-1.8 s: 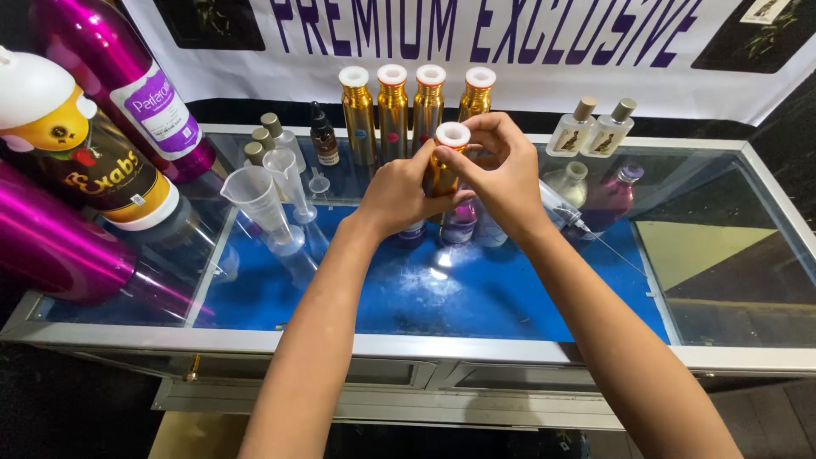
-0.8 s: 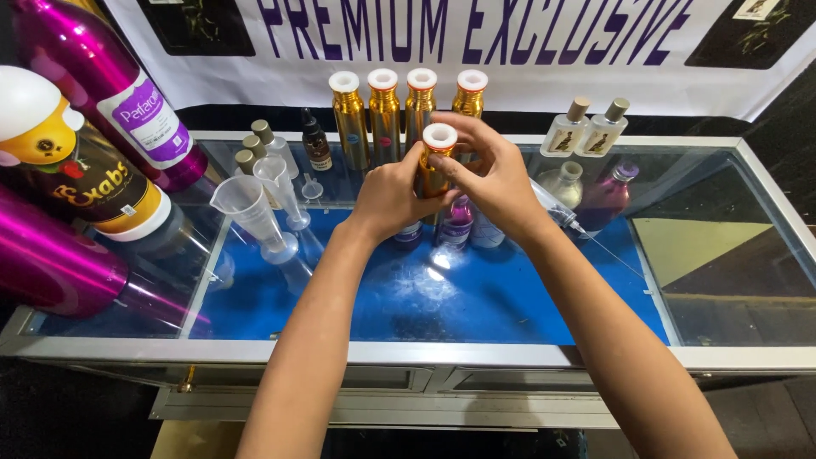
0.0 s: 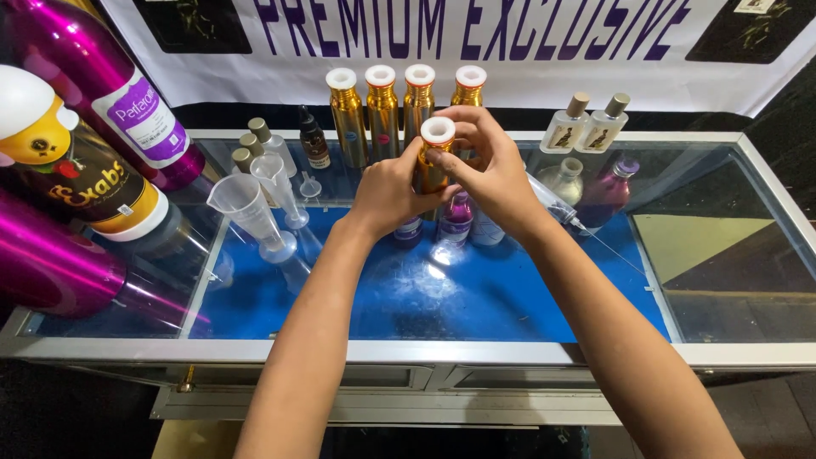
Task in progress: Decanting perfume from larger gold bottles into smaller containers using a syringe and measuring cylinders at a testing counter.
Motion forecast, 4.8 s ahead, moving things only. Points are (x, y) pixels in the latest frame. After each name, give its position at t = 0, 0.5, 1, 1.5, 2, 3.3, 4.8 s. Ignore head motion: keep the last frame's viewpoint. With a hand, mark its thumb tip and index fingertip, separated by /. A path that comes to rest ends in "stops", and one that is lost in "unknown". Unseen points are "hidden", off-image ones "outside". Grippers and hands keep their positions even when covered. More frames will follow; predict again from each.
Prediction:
gold metal bottle: (431, 168) (423, 167) (419, 163) (419, 163) (424, 164) (456, 184) (457, 186)
white stopper cap with red ring: (437, 130) (475, 133) (444, 179) (447, 179) (447, 179) hidden hidden
clear syringe with long needle: (549, 200) (549, 200) (549, 200) (520, 174) (548, 135) (556, 130) (556, 132)
left hand: (455, 193)/(433, 140) (450, 190)/(422, 141) (451, 184)/(419, 144) (447, 187)/(413, 144) (443, 179)/(431, 139) (465, 202)/(465, 160) (466, 206)/(466, 162)
right hand: (426, 153)/(437, 107) (459, 146)/(489, 104) (456, 181)/(449, 165) (508, 188)/(498, 161) (581, 96)/(560, 69) (608, 91)/(586, 77) (607, 89)/(585, 72)

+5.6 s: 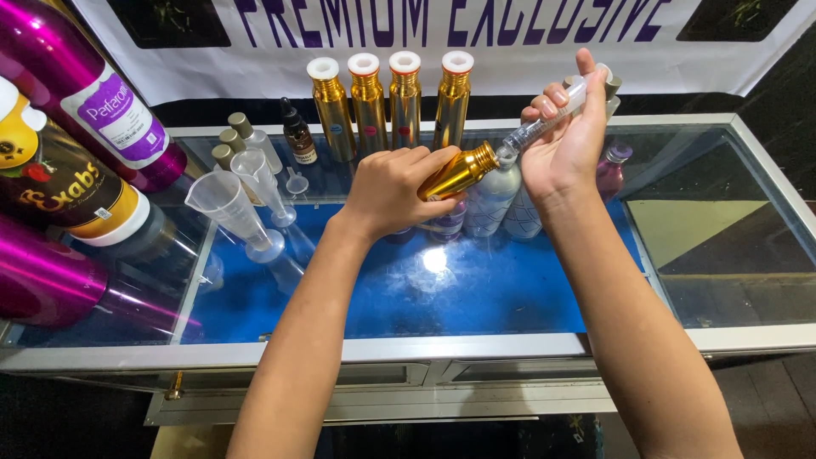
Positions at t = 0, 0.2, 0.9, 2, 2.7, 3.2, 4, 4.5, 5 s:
gold metal bottle: (449, 177) (450, 178) (450, 178) (452, 179) (453, 180) (455, 181) (456, 182) (456, 182) (434, 161)
clear syringe with long needle: (546, 119) (546, 119) (547, 120) (548, 122) (550, 125) (552, 126) (553, 127) (554, 127) (568, 107)
left hand: (459, 198)/(457, 152) (459, 197)/(457, 152) (459, 197)/(457, 152) (460, 198)/(458, 155) (463, 198)/(460, 155) (463, 199)/(463, 155) (463, 199)/(463, 157) (463, 200)/(463, 156) (454, 183)/(435, 138)
right hand: (602, 73)/(579, 53) (602, 72)/(580, 54) (604, 70)/(583, 51) (606, 72)/(585, 55) (610, 72)/(591, 55) (611, 75)/(592, 56) (618, 77)/(596, 54) (621, 79)/(600, 54) (589, 95)/(624, 70)

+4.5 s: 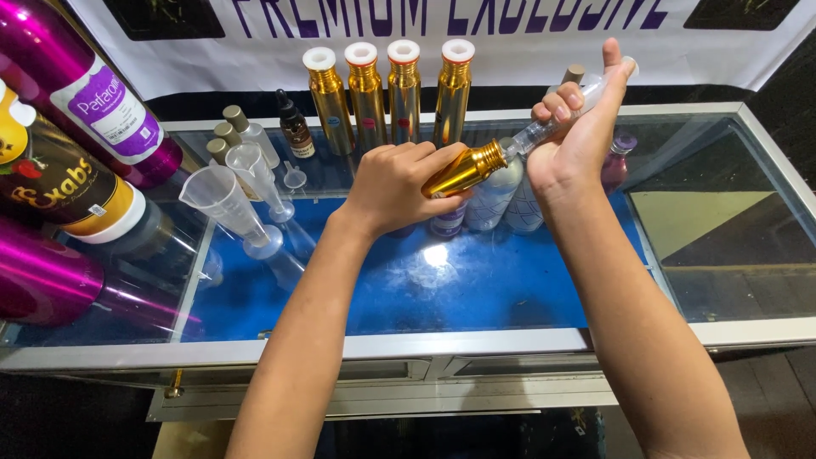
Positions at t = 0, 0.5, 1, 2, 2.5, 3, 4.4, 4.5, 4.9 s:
gold metal bottle: (456, 175) (434, 153) (396, 137) (401, 123) (401, 115) stops
clear syringe with long needle: (557, 117) (572, 97) (538, 95) (503, 157) (507, 163) (507, 163) (499, 154) (497, 149) (515, 132)
small clear measuring cylinder: (261, 182) (261, 182) (261, 182) (261, 182) (261, 182) (261, 182) (403, 155) (403, 153) (414, 157)
left hand: (464, 193)/(464, 149) (454, 176)/(434, 130) (430, 155)/(384, 119) (404, 152)/(382, 122) (442, 157)/(399, 161) (481, 195)/(459, 196) (419, 182)/(389, 161) (420, 181)/(392, 160) (424, 187)/(411, 169)
right hand: (627, 67)/(605, 41) (593, 84)/(629, 58) (523, 87)/(586, 23) (492, 165)/(490, 142) (375, 237)/(370, 224) (376, 227)/(375, 225) (488, 162)/(474, 124) (486, 155)/(471, 121) (520, 94)/(509, 85)

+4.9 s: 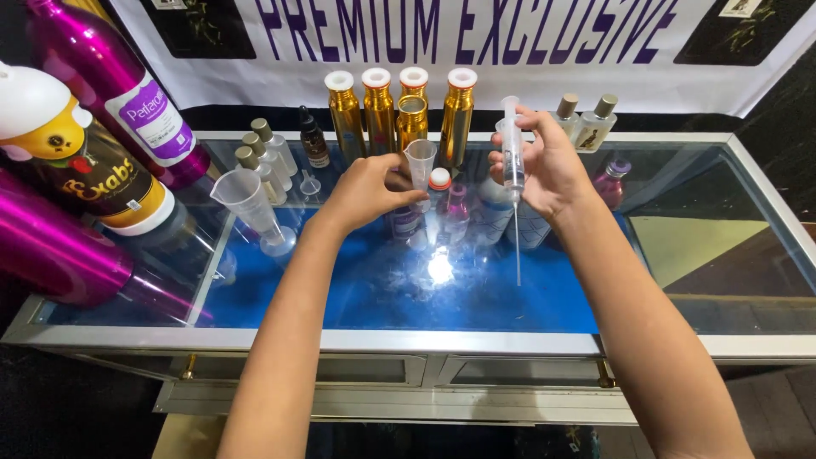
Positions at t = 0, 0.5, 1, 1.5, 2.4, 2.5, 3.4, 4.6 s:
clear syringe with long needle: (513, 153) (531, 143) (602, 144) (602, 149) stops
small clear measuring cylinder: (421, 172) (433, 179) (443, 183) (450, 182) stops
left hand: (428, 199)/(417, 182) (436, 208)/(433, 187) (433, 210)/(433, 185) (432, 207)/(440, 183) stops
right hand: (517, 119)/(510, 111) (557, 117)/(543, 97) (685, 134)/(637, 114) (675, 130)/(638, 118) (667, 128)/(634, 114) stops

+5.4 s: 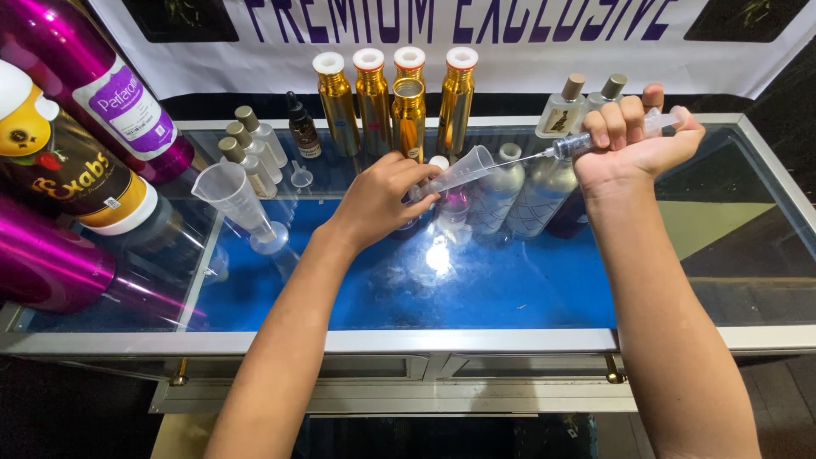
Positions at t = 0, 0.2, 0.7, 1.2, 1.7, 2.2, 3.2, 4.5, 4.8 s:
clear syringe with long needle: (608, 135) (609, 135) (609, 135) (608, 135) (608, 135) (603, 117) (512, 161) (515, 172) (515, 172)
small clear measuring cylinder: (454, 175) (454, 175) (455, 175) (453, 175) (453, 175) (433, 171) (427, 171) (305, 170) (291, 173)
left hand: (433, 200)/(441, 171) (432, 201)/(440, 173) (432, 202)/(442, 173) (432, 202)/(442, 173) (433, 202)/(440, 174) (439, 207)/(427, 178) (441, 204)/(411, 192) (464, 209)/(438, 208) (439, 163)/(420, 170)
right hand: (674, 111)/(651, 93) (675, 110)/(651, 94) (676, 109)/(653, 91) (675, 110)/(655, 94) (674, 112)/(656, 93) (663, 112)/(652, 90) (499, 169)/(490, 143) (395, 231)/(404, 226) (382, 234)/(392, 231)

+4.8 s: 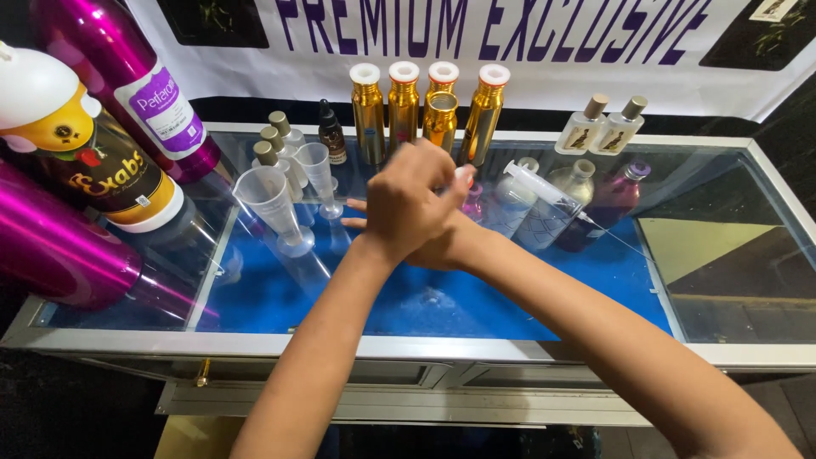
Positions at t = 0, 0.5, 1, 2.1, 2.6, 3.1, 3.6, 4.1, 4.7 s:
gold metal bottle: (439, 129) (435, 140) (443, 157) (462, 178) (440, 160) (438, 157) (440, 157) (444, 158) (452, 164)
white stopper cap with red ring: (468, 176) (468, 176) (468, 176) (468, 176) (468, 176) (468, 176) (486, 151) (509, 118) (491, 127)
clear syringe with long needle: (544, 189) (520, 179) (533, 171) (635, 159) (604, 135) (530, 185) (559, 209) hidden hidden
left hand: (469, 175)/(449, 181) (446, 166)/(423, 134) (453, 189)/(430, 152) (454, 202)/(462, 155) (454, 187)/(433, 145) (455, 187)/(430, 144) (454, 188)/(432, 141) (457, 189)/(439, 141) (461, 191)/(449, 142)
right hand: (403, 242)/(413, 240) (502, 174)/(490, 160) (520, 184)/(513, 153) (692, 159)/(684, 131) (637, 117)/(638, 101) (520, 195)/(508, 169) (461, 190)/(458, 182) (511, 118)/(519, 97) (472, 146)/(499, 95)

